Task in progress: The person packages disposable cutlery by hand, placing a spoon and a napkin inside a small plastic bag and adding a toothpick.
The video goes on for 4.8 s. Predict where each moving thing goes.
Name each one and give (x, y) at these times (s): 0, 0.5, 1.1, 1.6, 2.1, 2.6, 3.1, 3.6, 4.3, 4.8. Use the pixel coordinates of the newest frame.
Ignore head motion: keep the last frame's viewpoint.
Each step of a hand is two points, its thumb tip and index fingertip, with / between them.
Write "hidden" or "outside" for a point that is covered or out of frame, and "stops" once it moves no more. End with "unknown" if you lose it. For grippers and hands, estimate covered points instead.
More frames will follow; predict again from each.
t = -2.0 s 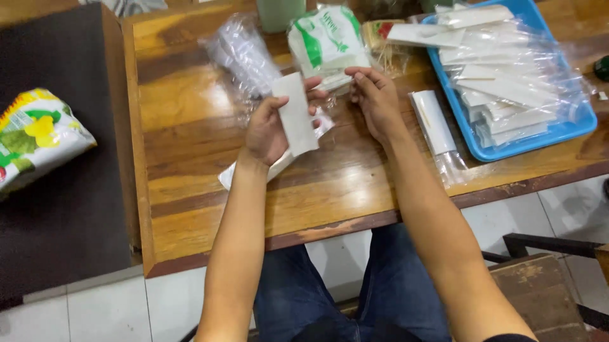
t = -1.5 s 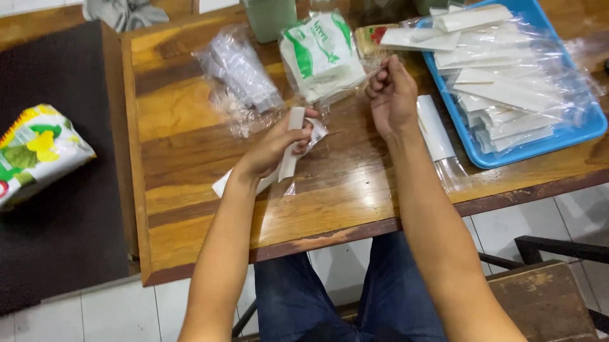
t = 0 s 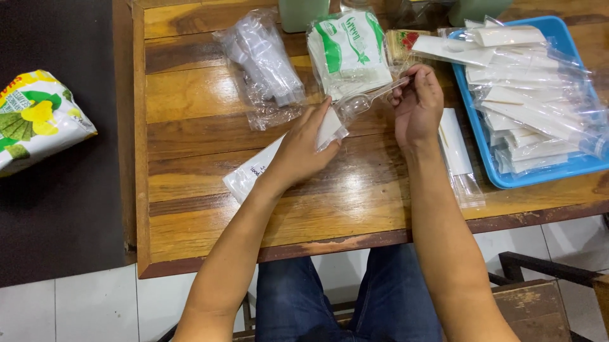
clear bag with folded napkin: (325, 130) (328, 130) (316, 158) (323, 161) (323, 158) (322, 159) (327, 141) (320, 156) stops
clear plastic spoon: (371, 96) (372, 97) (368, 105) (355, 109) (342, 107) hidden hidden hidden hidden hidden
left hand: (335, 147)/(329, 100) (337, 149)/(332, 101) (342, 149)/(353, 127) (339, 134)/(357, 133) (333, 126)/(352, 125) stops
right hand: (423, 69)/(410, 71) (422, 69)/(410, 74) (411, 72)/(400, 81) (365, 86)/(374, 83) (344, 116)/(349, 91) (337, 131)/(336, 106) (348, 113)/(354, 91) (344, 124)/(341, 95) (428, 72)/(419, 76) (407, 89)/(403, 85)

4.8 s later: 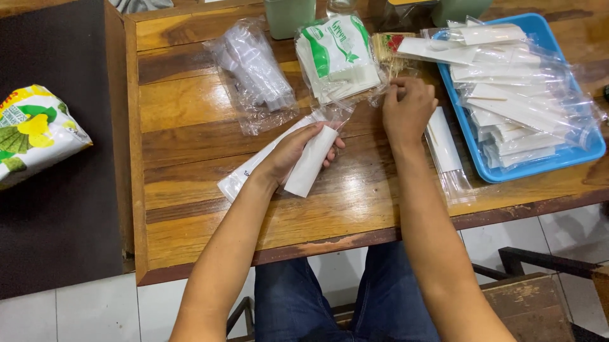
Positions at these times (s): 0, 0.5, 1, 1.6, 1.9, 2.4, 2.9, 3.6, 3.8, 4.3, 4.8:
clear bag with folded napkin: (312, 160) (312, 160) (312, 159) (312, 160) (312, 160) (312, 159) (309, 156) (322, 131) (317, 127) (313, 123) (324, 107)
wooden toothpick: hidden (402, 73) (365, 86) (340, 108) (339, 117) (337, 118) hidden hidden hidden hidden hidden
left hand: (324, 126)/(342, 125) (323, 125)/(342, 126) (322, 117)/(341, 130) (322, 117)/(342, 129) (322, 118)/(343, 128) (322, 111)/(346, 135) (306, 107)/(341, 112) (311, 114)/(322, 105) (305, 110)/(314, 99) (304, 106)/(311, 100) (311, 111)/(314, 105)
right hand: (395, 90)/(391, 87) (403, 73)/(410, 74) (355, 91)/(379, 61) (345, 95)/(351, 89) (347, 102)/(352, 97) (343, 100)/(334, 112) (338, 116)/(335, 109) (357, 96)/(354, 83) (327, 124)/(324, 116) (324, 138)/(325, 133) (332, 117)/(336, 109)

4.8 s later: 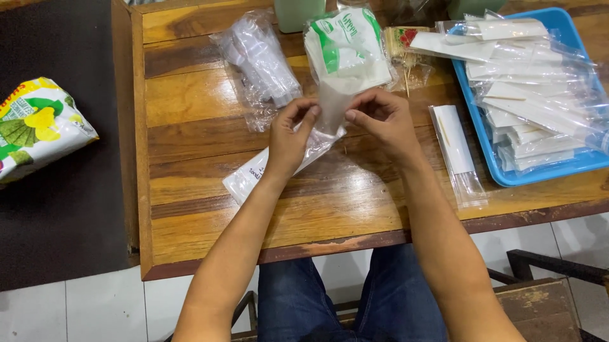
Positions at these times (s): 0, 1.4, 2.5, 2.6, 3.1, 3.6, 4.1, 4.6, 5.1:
clear bag with folded napkin: (332, 105) (371, 78) hidden hidden hidden hidden hidden hidden hidden
wrapped cutlery packet with toothpick showing: (456, 151) (456, 151) (456, 151) (456, 151) (456, 151) (455, 140) outside hidden hidden
wrapped napkin and spoon packet: (451, 47) (451, 47) (449, 48) (448, 47) (499, 36) stops
left hand: (319, 108)/(322, 102) (325, 109)/(323, 101) (323, 116)/(328, 113) (324, 117)/(328, 114) (324, 118)/(329, 117) stops
right hand: (340, 115)/(344, 107) (379, 84)/(372, 93) (435, 88)/(444, 83) (437, 84)/(448, 75) (510, 76)/(531, 84) (449, 158)/(459, 146) (586, 58)/(556, 52) (543, 75)/(541, 46) (451, 78)/(453, 59)

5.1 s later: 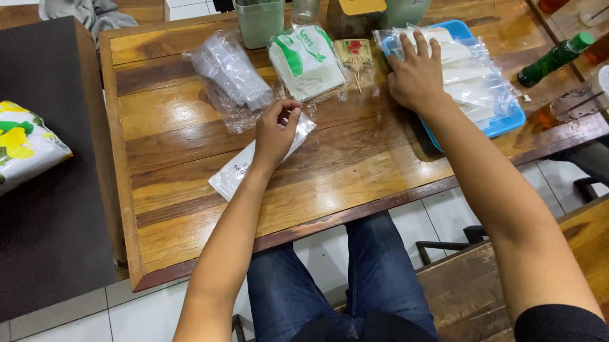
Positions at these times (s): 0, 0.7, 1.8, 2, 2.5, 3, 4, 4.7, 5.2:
wrapped napkin and spoon packet: (417, 38) (449, 16) hidden hidden hidden hidden hidden hidden hidden
stack of small plastic bags: (250, 161) (250, 161) (269, 150) (265, 152) (266, 152) (272, 150) (280, 143) (263, 156) (263, 156)
small clear plastic bag: hidden hidden hidden hidden hidden (314, 120) (350, 119) (317, 184) (307, 198)
left hand: (298, 110)/(302, 109) (300, 112)/(301, 109) (283, 150)/(267, 134) (281, 171)/(254, 153) (279, 174)/(250, 154) (280, 173)/(247, 154) (282, 170)/(248, 152) (325, 177)/(293, 150) (301, 167)/(303, 163)
right hand: (391, 73)/(390, 59) (484, 7)/outside (320, 119)/(320, 114) (301, 128)/(311, 126) (320, 114)/(316, 116) (326, 114)/(323, 115) (394, 111)/(390, 109) (325, 141)/(329, 136) (318, 85)/(315, 71)

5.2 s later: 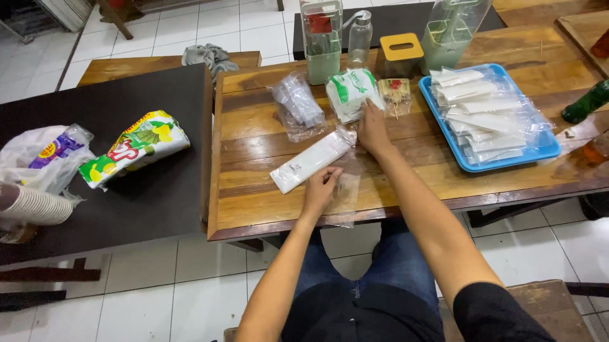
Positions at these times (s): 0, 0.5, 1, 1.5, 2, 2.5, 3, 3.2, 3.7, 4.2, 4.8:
folded white napkin: hidden (367, 108) (379, 121) (379, 140) (358, 149) (363, 140) (359, 139) (365, 149) (365, 131) stops
right hand: (362, 115)/(361, 105) (365, 118)/(365, 114) (389, 130)/(391, 130) (391, 138)/(395, 135) (386, 148)/(370, 141) (370, 151)/(373, 141) (364, 149)/(369, 143) (373, 145)/(374, 138) (370, 130)/(377, 105) (362, 136)/(361, 116) (369, 132)/(367, 114)

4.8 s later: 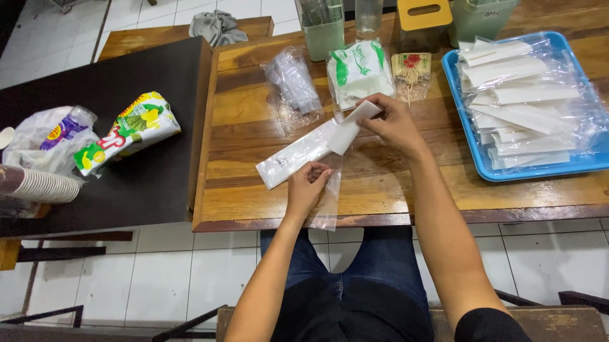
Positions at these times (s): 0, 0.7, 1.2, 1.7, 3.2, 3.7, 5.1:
small clear plastic bag: (326, 198) (325, 201) (326, 200) (330, 201) (324, 207) (322, 210) (322, 202)
folded white napkin: (352, 128) (333, 139) (339, 135) (338, 135) (344, 138) (338, 142) (323, 187)
left hand: (331, 170)/(328, 166) (326, 170)/(325, 167) (328, 169)/(325, 169) (326, 169)/(325, 169) (328, 169)/(327, 167) (327, 168)/(326, 168) (315, 163)/(321, 165)
right hand: (359, 126)/(357, 104) (336, 148)/(339, 109) (337, 139)/(336, 118) (331, 157)/(328, 128) (336, 168)/(333, 147) (334, 158)/(331, 152) (324, 141)/(320, 138)

